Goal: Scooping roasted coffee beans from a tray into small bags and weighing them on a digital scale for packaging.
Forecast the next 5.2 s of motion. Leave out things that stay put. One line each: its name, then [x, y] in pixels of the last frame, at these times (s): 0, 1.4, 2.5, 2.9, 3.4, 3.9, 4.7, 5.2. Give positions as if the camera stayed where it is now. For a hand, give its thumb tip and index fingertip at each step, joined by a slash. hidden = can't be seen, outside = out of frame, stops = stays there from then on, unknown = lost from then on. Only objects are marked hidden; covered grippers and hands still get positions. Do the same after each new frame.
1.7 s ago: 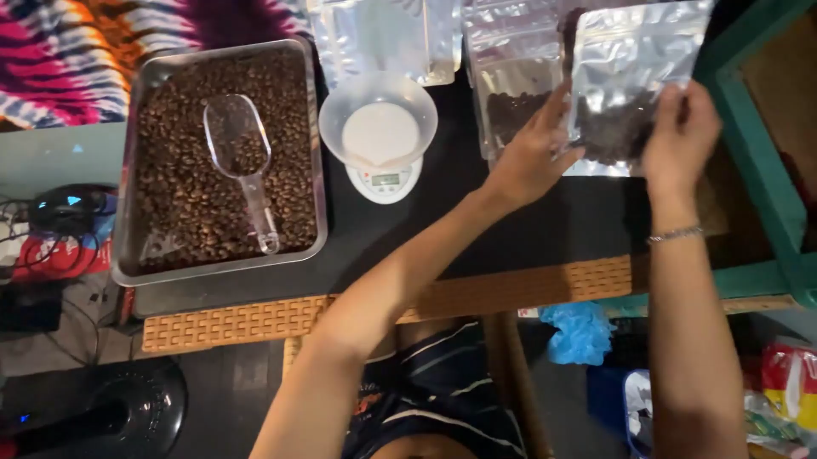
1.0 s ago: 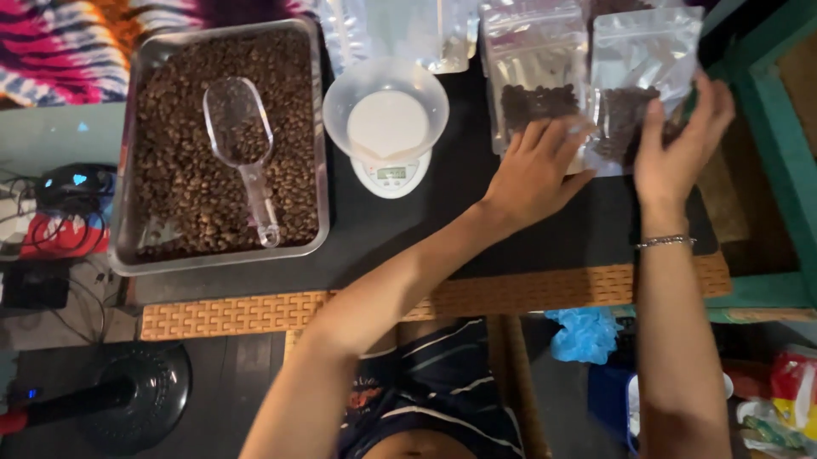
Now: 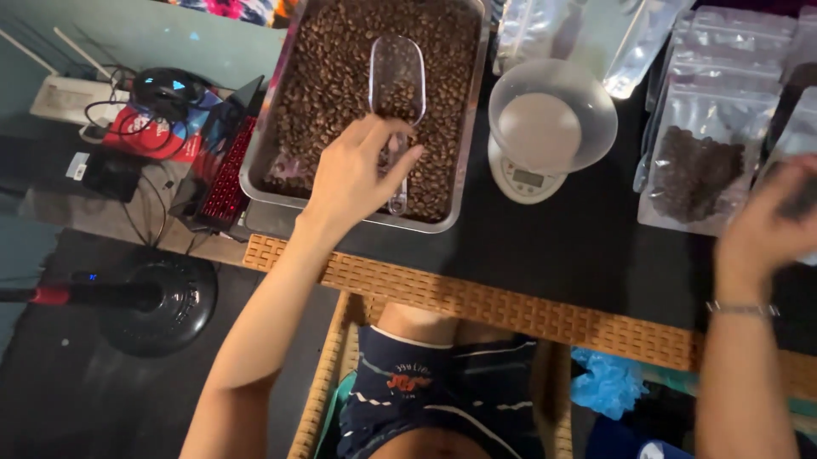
empty silver zip pouch: [610, 36] [639, 70] [517, 213] [519, 218] [516, 218] [520, 217] [535, 222] [550, 249]
left hand: [417, 149]/[407, 128] [539, 87]/[543, 28] [561, 148]/[553, 161] [571, 135]/[573, 148] [551, 159]/[559, 139] [557, 168]/[559, 159] [576, 163]/[582, 155] [569, 193]/[591, 201]

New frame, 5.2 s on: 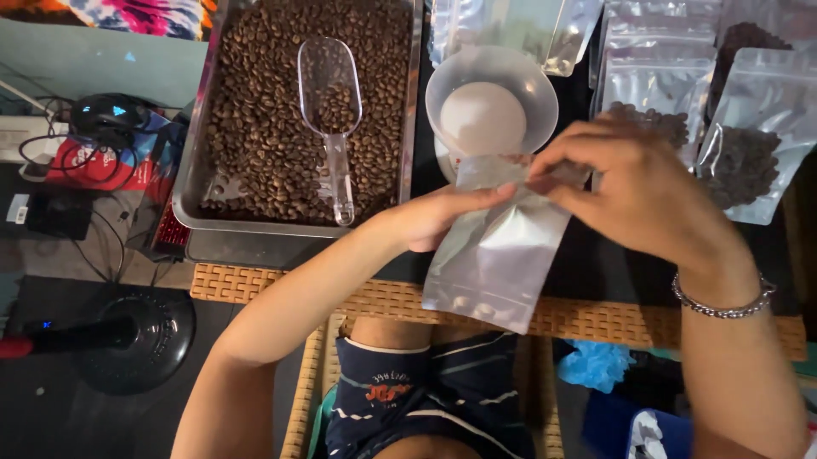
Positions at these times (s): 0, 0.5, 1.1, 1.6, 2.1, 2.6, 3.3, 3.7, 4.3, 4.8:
empty silver zip pouch: [497, 245] [491, 269] [473, 257] [467, 260] [464, 262] [468, 262] [470, 241] [506, 259] [484, 270] [484, 270]
left hand: [505, 187]/[535, 190] [498, 164]/[536, 181] [481, 169]/[549, 204] [494, 190]/[547, 210] [495, 198]/[553, 218] [492, 193]/[566, 188] [466, 161]/[545, 165] [452, 208]/[455, 132] [371, 207]/[327, 172] [339, 200]/[325, 165]
right hand: [537, 195]/[531, 173] [520, 179]/[538, 206] [533, 158]/[519, 174] [522, 138]/[497, 233] [538, 128]/[499, 211] [531, 148]/[491, 197] [541, 249]/[522, 243] [553, 270]/[562, 251] [551, 289]/[569, 265] [445, 270]/[444, 258]

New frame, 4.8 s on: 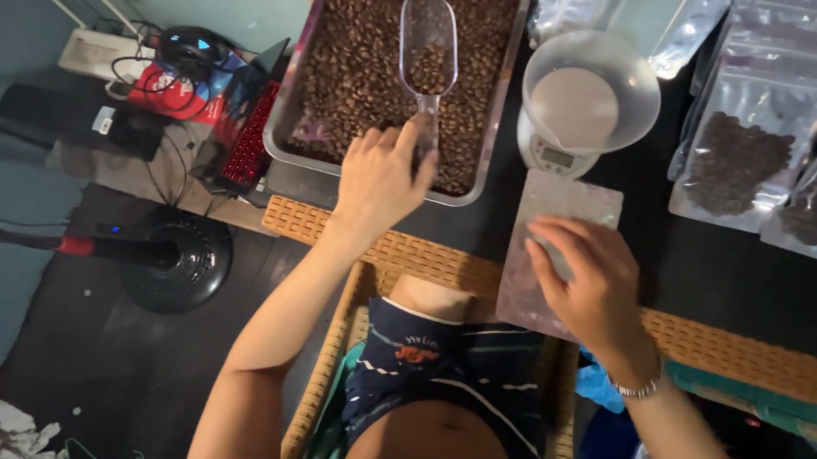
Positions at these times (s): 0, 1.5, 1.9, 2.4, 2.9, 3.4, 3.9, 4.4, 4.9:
clear plastic scoop: [428, 74] [512, 122] [465, 176] [454, 117] [457, 77] [455, 52] [460, 59] [461, 76] [511, 63]
left hand: [428, 155]/[422, 118] [413, 55]/[414, 30] [414, 53]/[425, 38] [418, 57]/[432, 40] [418, 63]/[432, 40] [420, 57]/[433, 36] [414, 43]/[421, 8] [416, 30]/[438, 3] [420, 23]/outside
right hand: [525, 239]/[528, 226] [523, 90]/[526, 86] [462, 179]/[476, 156] [444, 156]/[445, 133] [436, 102]/[438, 77] [433, 84]/[445, 69] [450, 131]/[457, 109] [486, 169]/[473, 132] [593, 135]/[592, 118]

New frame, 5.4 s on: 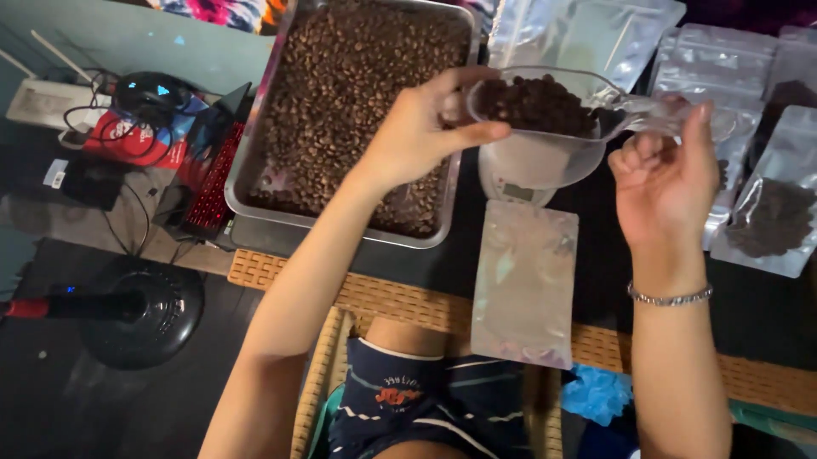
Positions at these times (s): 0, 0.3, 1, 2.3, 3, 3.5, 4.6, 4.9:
clear plastic scoop: [574, 107] [623, 116] [658, 132] [659, 133] [659, 135] [661, 138] [667, 138] [672, 138]
left hand: [502, 135]/[497, 77] [545, 146]/[529, 83] [502, 148]/[487, 100] [502, 145]/[491, 101] [499, 135]/[490, 91] [499, 136]/[490, 94] [497, 137]/[487, 96] [496, 138]/[480, 102]
right hand: [708, 108]/[665, 119] [737, 102]/[712, 126] [771, 130]/[741, 153] [777, 127]/[748, 146] [779, 128]/[753, 143] [782, 129]/[750, 149] [790, 130]/[756, 149] [792, 135]/[765, 149]

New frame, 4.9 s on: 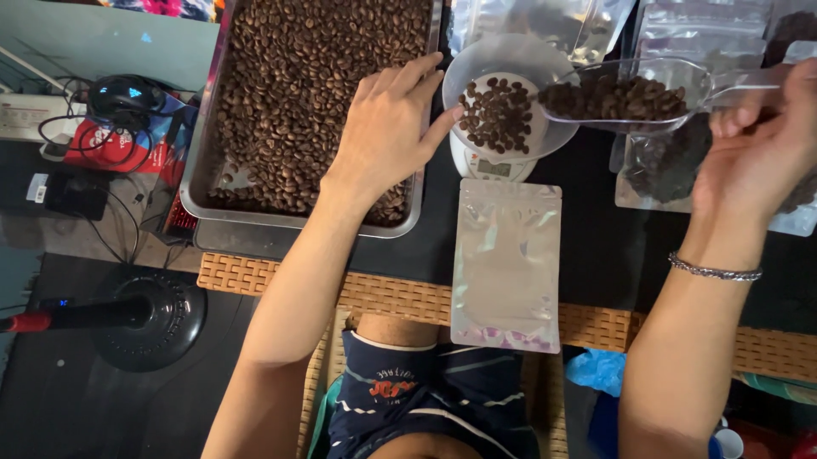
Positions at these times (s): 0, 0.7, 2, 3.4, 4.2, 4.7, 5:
clear plastic scoop: [659, 93] [668, 92] [641, 80] [646, 82] [657, 86] [615, 86] [629, 86]
right hand: [796, 75]/[766, 95] [812, 84]/[784, 85] [767, 73]/[743, 99] [773, 77]/[758, 96] [792, 79]/[761, 100] [735, 72]/[722, 87] [750, 75]/[750, 79]

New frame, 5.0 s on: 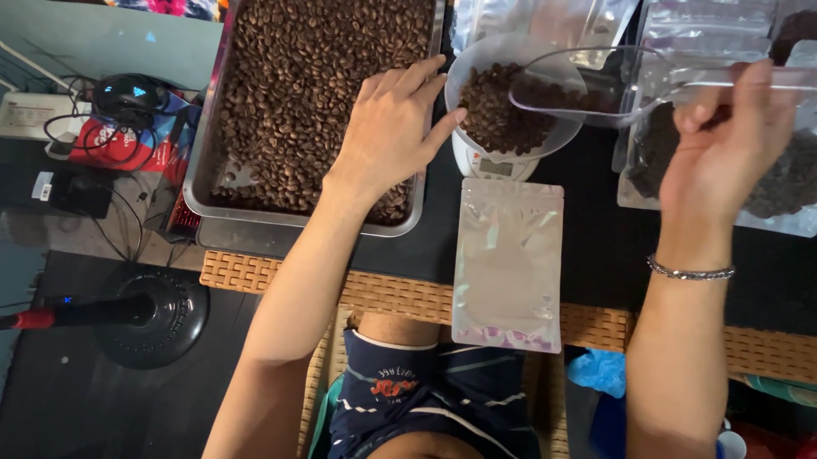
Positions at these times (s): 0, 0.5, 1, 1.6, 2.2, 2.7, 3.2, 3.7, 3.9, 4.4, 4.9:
clear plastic scoop: [632, 85] [676, 81] [709, 73] [691, 77] [681, 75] [683, 74] [690, 73] stops
left hand: [461, 114]/[442, 77] [461, 113]/[442, 75] [491, 121]/[497, 77] [522, 92]/[520, 93] [371, 100]/[380, 83] [361, 87]/[340, 59] [535, 139]/[545, 102] [522, 65]/[521, 77] [448, 53]/[449, 53] [433, 69]/[430, 59] [514, 111]/[526, 102]
right hand: [754, 74]/[754, 79] [809, 84]/[778, 98] outside/[779, 113] outside/[774, 118] [799, 88]/[758, 109] [802, 94]/[757, 122] [813, 95]/[767, 119] outside/[766, 121] outside/[763, 123] [816, 92]/[760, 123] outside/[762, 127]

